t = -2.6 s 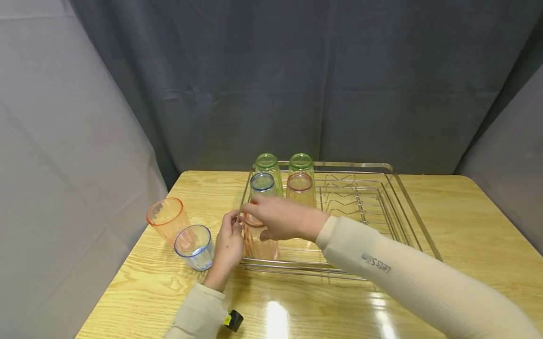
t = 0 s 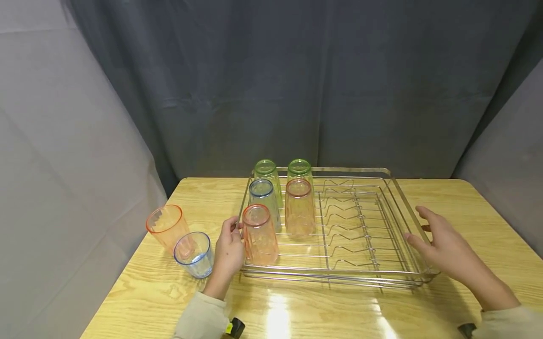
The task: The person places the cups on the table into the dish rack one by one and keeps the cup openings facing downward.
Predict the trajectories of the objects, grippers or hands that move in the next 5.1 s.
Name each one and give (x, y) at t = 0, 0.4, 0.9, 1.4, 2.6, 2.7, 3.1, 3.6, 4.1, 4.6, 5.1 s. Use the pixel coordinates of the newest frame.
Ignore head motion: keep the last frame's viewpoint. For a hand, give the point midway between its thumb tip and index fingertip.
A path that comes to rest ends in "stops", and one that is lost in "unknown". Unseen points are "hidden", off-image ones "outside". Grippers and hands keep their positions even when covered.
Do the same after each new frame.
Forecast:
translucent orange cup: (170, 230) (170, 230) (170, 230) (170, 230) (170, 230) (170, 230) (170, 230) (170, 230) (174, 229) (173, 227) (168, 215)

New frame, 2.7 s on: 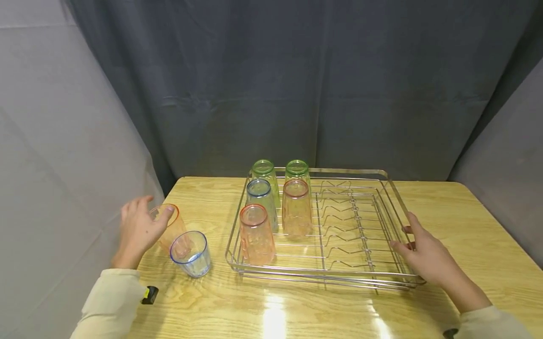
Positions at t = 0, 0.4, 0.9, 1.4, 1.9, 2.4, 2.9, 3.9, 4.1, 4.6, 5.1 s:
translucent orange cup: (171, 230) (171, 230) (171, 230) (171, 228) (169, 226) (165, 214) (160, 205) (197, 210) (204, 213) (214, 217) (225, 220)
left hand: (173, 201) (183, 204) (188, 207) (188, 207) (185, 206) (171, 196) (153, 188) (177, 192) (184, 194) (198, 198) (206, 202)

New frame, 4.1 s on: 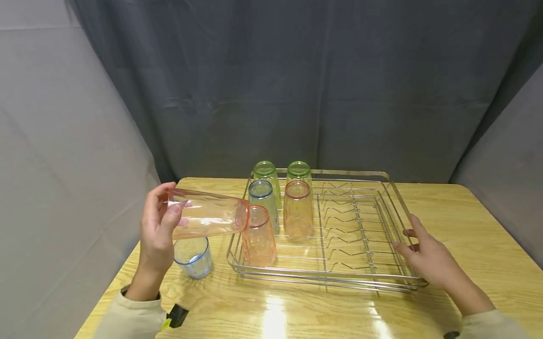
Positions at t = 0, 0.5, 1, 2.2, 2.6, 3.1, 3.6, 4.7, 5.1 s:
translucent orange cup: (207, 214) (217, 218) (228, 221) (265, 232) (275, 235) (290, 240) (296, 241) (300, 247) (297, 248)
left hand: (187, 195) (200, 199) (208, 203) (245, 210) (256, 210) (271, 213) (276, 215) (276, 219) (254, 212)
right hand: (404, 224) (406, 223) (408, 219) (361, 233) (352, 238) (338, 242) (329, 246) (330, 249) (333, 249)

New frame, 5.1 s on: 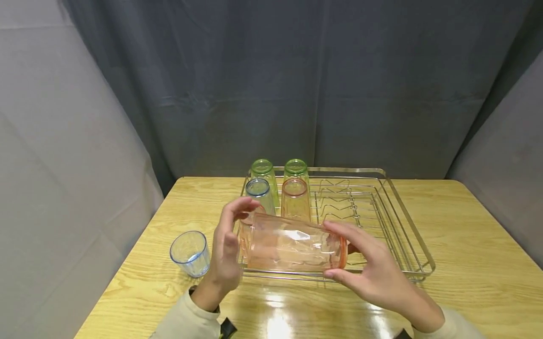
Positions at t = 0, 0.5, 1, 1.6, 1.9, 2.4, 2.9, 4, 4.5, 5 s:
translucent orange cup: (294, 245) (308, 239) (320, 230) (321, 228) (319, 229) (314, 227) (311, 234) (298, 236) stops
left hand: (251, 210) (233, 209) (241, 217) stops
right hand: (330, 246) (341, 240) (351, 232) (348, 223) (337, 218) (323, 211) (311, 214) (300, 218) (300, 217) (311, 212)

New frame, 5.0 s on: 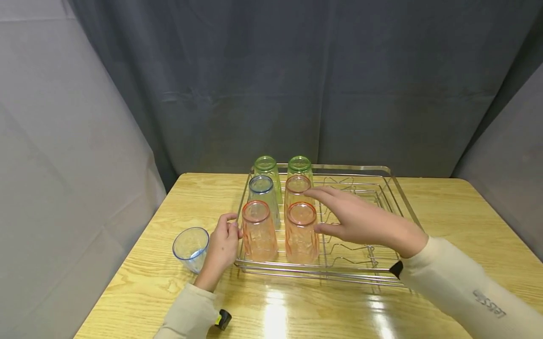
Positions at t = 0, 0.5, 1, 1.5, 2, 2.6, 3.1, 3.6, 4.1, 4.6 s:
left hand: (246, 217) (246, 217) (246, 218) (230, 215) (206, 217) (206, 226) (209, 228) (212, 229) stops
right hand: (316, 210) (363, 213) (394, 221) (405, 221) (411, 217) (410, 224) stops

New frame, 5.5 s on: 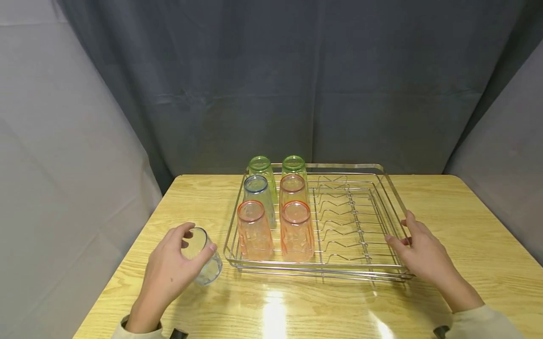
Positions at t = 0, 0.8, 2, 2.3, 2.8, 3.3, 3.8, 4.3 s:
clear blue cup: (200, 255) (226, 262) (272, 274) (280, 271) (290, 271) (288, 275) (322, 262) (337, 263)
left hand: (216, 231) (240, 242) (277, 246) (281, 247) (285, 250) (277, 256) (238, 219) (238, 220)

